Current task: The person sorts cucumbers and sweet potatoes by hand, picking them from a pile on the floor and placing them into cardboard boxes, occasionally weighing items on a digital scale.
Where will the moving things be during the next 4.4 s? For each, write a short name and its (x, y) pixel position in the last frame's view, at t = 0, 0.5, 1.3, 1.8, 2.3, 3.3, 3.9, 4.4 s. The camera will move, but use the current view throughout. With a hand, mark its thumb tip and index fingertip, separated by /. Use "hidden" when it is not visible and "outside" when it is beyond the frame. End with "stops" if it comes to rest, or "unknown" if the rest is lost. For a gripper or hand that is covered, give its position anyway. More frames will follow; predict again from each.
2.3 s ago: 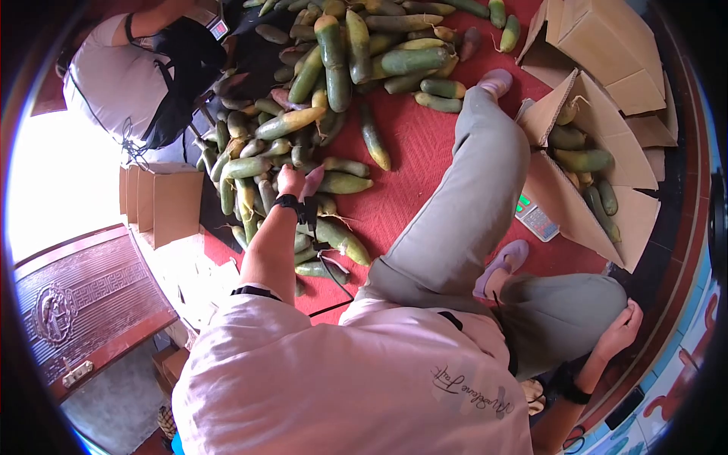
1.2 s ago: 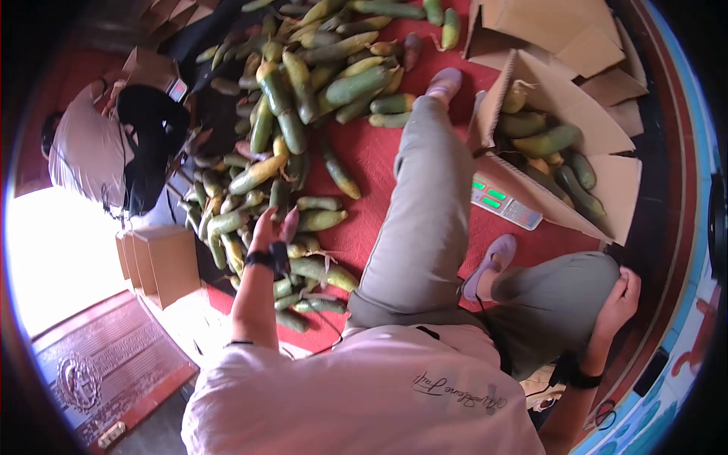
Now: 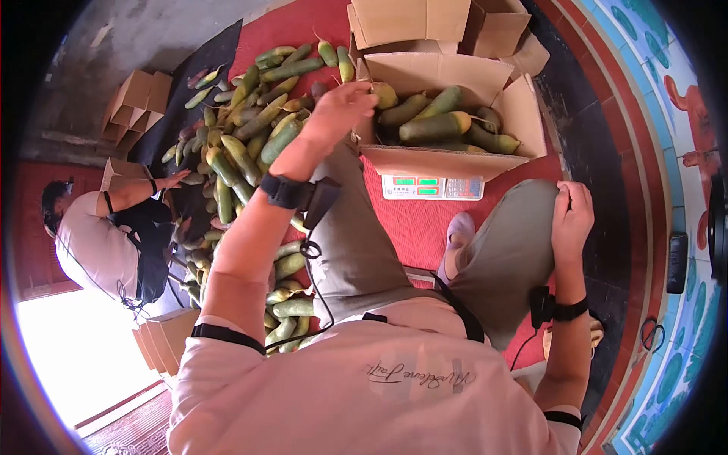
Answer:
open brown cardboard box: (449, 117) (449, 117) (449, 117) (449, 117) (439, 116) (517, 153) (548, 264) (551, 280)
left hand: (376, 101)/(374, 93) (320, 114)/(326, 112) (320, 112)/(328, 110) (321, 113)/(327, 112) (358, 109)/(350, 124) (447, 92)/(435, 99) (531, 210)/(520, 207) (498, 142)/(484, 141)

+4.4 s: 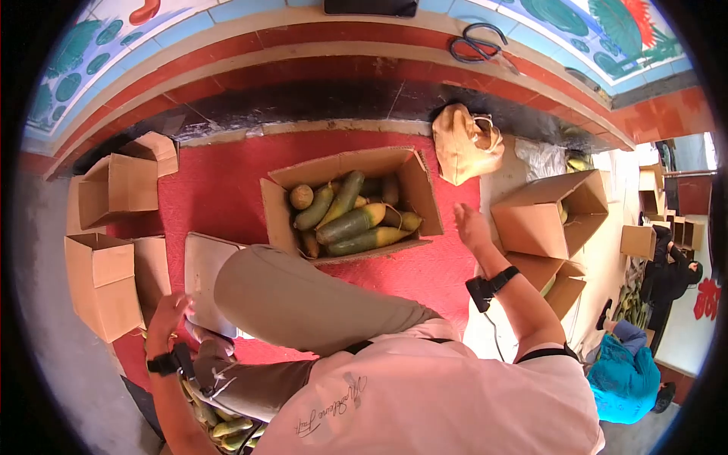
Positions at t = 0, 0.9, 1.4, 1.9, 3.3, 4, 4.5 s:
left hand: (189, 298)/(193, 303) (205, 363)/(203, 361) (206, 370)/(204, 370) (211, 378)/(205, 378) (210, 388)/(207, 386) (215, 406)/(211, 405) (217, 413)/(215, 414)
right hand: (453, 208)/(457, 213) (508, 288)/(501, 293) (523, 308)/(519, 317) (466, 227)/(461, 236) (507, 250)/(510, 245) (292, 239)/(298, 236) unknown

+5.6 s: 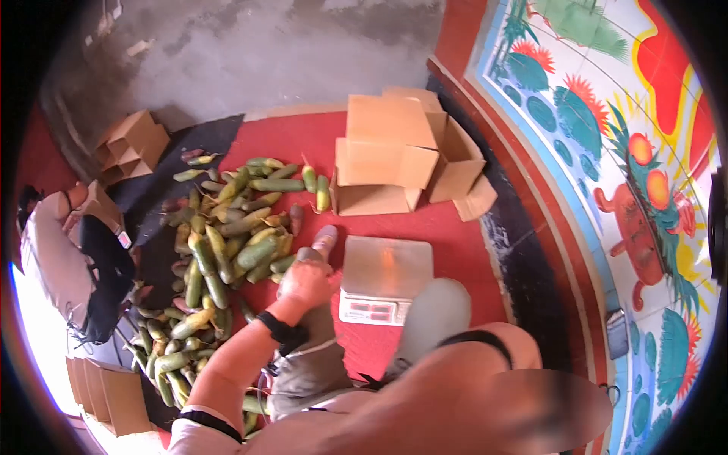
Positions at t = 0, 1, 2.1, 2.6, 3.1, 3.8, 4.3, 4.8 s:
brown cardboard box with flaps: (389, 141) (389, 141) (389, 141) (389, 141) (383, 139) (403, 151) (444, 237) (392, 253)
left hand: (338, 283)/(328, 275) (342, 277)/(330, 274) (343, 281)/(330, 279) (340, 280)/(329, 277) (333, 273)/(325, 269) (327, 270)/(318, 265) (375, 276)/(370, 251) (367, 244)/(373, 242)

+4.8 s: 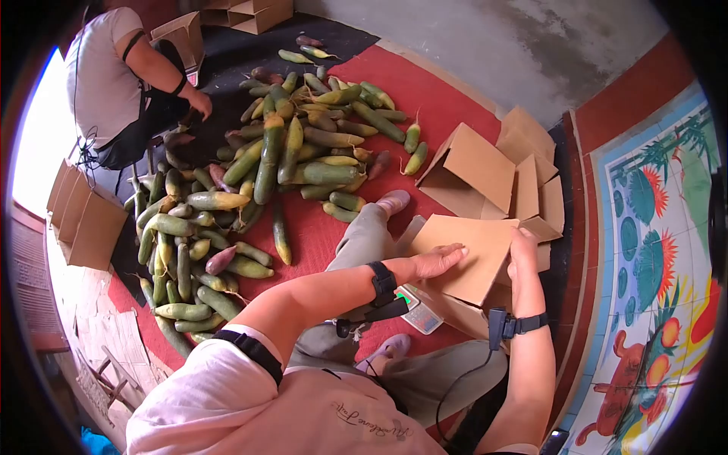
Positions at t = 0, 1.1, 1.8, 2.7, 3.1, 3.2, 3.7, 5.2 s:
left hand: (468, 255)/(461, 250) (423, 240)/(418, 235) (431, 240)/(430, 227) (283, 230)/(283, 224) (227, 262)/(230, 248) (222, 272)/(221, 263) (193, 266)/(182, 256) (180, 228)/(175, 213)
right hand: (511, 226)/(505, 230) (512, 314)/(510, 312) (511, 324)/(512, 317) (511, 349)/(514, 343) (510, 348)/(512, 343) stops

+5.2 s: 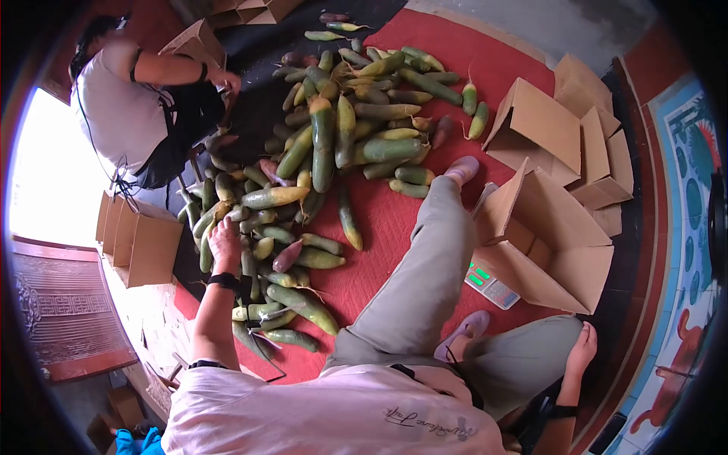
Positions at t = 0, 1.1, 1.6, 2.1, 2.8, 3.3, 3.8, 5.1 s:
long olive-green radish: (227, 220) (277, 204) (500, 253) (573, 275) (532, 253) (528, 257) (523, 262) (523, 262)
thick green radish with pale tip: (390, 150) (390, 150) (390, 150) (390, 150) (390, 150) (390, 150) (390, 150) (374, 197)
left hand: (238, 234)/(230, 220) (235, 238)/(215, 215) (482, 247)/(471, 220) (550, 247)/(542, 225) (508, 255)/(510, 247) (504, 257)/(505, 251) (449, 171)/(449, 159) (386, 209)/(383, 185)
right hand: (588, 328)/(586, 324) (585, 339)/(588, 332) (578, 351)/(594, 335) (567, 315)/(594, 289) (544, 269)/(547, 254) (570, 280)/(570, 273) (584, 324)/(589, 314) (586, 323)/(587, 316)

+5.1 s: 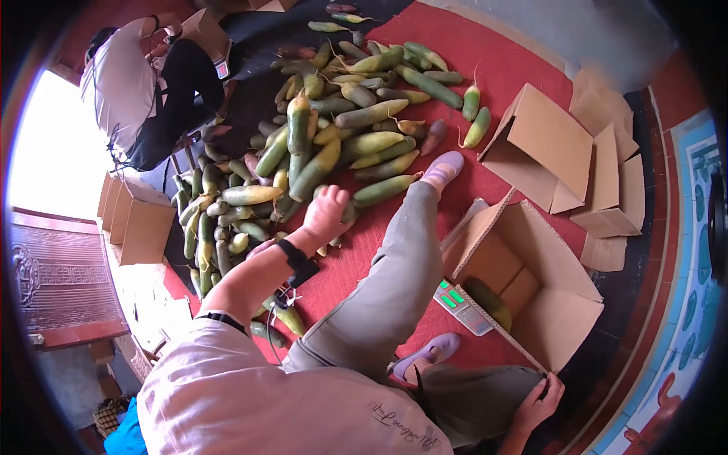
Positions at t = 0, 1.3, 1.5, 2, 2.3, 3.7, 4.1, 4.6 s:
thick green radish with pale tip: (339, 207) (358, 404) (415, 431) (529, 397) (526, 381) (515, 359) (548, 341) (510, 289)
left hand: (346, 222)/(344, 197) (249, 379)/(266, 299) (375, 410)/(395, 336) (224, 211)/(223, 200) (303, 257)/(302, 238) (328, 201)/(318, 179) (397, 266)/(398, 222) (315, 239)/(311, 222)
right hand: (547, 382)/(552, 375) (452, 428)/(487, 449) (464, 443)/(499, 452) (516, 427)/(558, 429) (519, 416)/(560, 412) (517, 396)/(556, 379) (545, 386)/(582, 364) (531, 321)/(548, 287)

